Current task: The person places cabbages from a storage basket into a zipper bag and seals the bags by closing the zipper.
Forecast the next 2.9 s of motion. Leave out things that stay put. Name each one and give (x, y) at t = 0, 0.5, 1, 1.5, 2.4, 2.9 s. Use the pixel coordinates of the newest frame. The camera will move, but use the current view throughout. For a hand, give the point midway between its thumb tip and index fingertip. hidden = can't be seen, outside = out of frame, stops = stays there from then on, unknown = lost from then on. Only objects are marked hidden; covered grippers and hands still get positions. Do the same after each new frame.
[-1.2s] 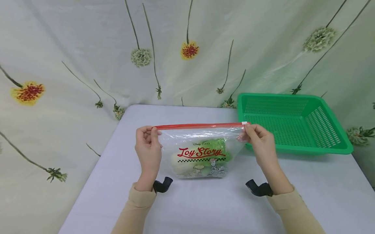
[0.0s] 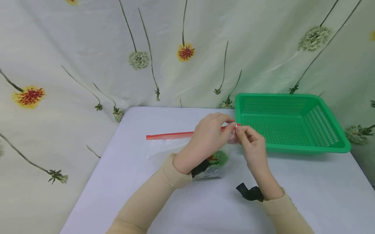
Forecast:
left hand: (226, 125) (226, 128) (207, 132) (152, 131) (167, 155) (163, 153)
right hand: (227, 130) (226, 131) (228, 129) (235, 128) (235, 132) (215, 152)

